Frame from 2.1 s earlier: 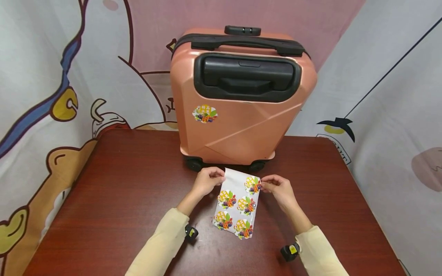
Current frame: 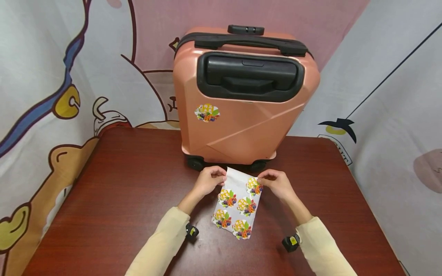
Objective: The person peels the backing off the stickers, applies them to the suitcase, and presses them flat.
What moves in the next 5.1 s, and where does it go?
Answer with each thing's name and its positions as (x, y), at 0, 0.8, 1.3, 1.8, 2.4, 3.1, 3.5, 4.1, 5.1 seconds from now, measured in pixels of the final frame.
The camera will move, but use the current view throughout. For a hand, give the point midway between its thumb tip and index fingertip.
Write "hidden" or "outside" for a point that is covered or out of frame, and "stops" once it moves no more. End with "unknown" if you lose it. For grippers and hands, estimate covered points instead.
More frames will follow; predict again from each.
colorful fruit sticker: (254, 186) (254, 185) (257, 182) (258, 180) (258, 181) (254, 179) (249, 178) (243, 179) (238, 168)
right hand: (262, 179) (266, 181) (269, 180) (270, 180) (269, 180) (266, 178) (261, 178) (256, 178) (251, 168)

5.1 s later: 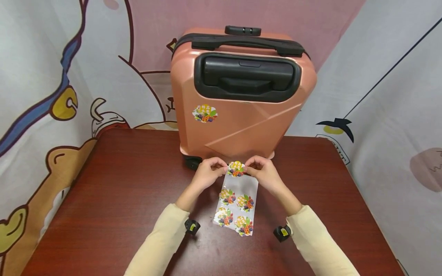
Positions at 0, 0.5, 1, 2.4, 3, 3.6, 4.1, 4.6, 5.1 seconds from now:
colorful fruit sticker: (236, 169) (232, 161) (230, 150) (230, 128) (230, 123) (231, 119) (231, 117) stops
left hand: (232, 169) (228, 160) (225, 150) (224, 127) (225, 120) (225, 118) stops
right hand: (249, 168) (246, 160) (244, 148) (246, 128) (245, 123) (245, 120) (245, 118) stops

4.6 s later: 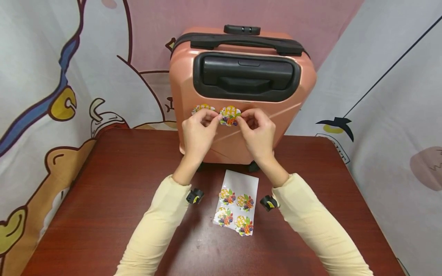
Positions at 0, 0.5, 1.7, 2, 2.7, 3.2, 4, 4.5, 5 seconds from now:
right hand: (246, 116) (243, 116) (241, 114) (241, 113) (243, 113) (247, 113) (248, 120) (242, 120) (235, 110)

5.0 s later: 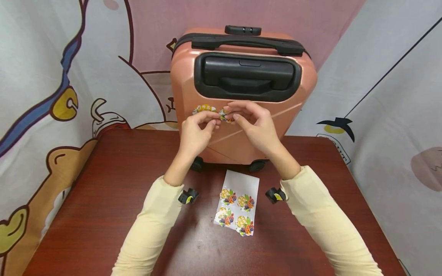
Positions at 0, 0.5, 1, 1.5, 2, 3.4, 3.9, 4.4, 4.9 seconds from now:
right hand: (236, 111) (236, 123) (235, 116) (234, 116) (236, 119) (246, 115) (249, 122) (253, 132) (260, 144)

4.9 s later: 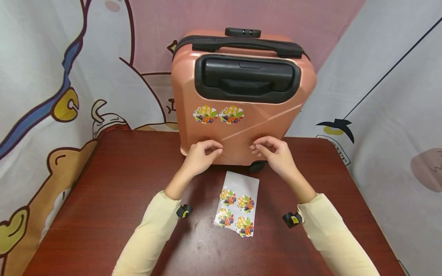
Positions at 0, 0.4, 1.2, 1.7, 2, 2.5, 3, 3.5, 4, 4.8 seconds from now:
left hand: (227, 149) (227, 164) (224, 179) (226, 184) (227, 184) (227, 185) (227, 186) stops
right hand: (260, 145) (263, 159) (268, 186) (266, 193) (265, 193) (265, 194) (264, 195) (264, 196) (263, 197) (267, 189)

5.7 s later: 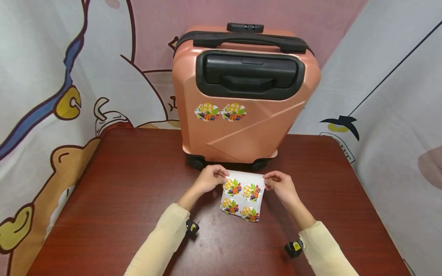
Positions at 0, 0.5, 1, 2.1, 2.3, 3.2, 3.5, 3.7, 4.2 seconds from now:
right hand: (269, 179) (271, 178) (262, 174) (243, 178) (242, 179) (242, 181) stops

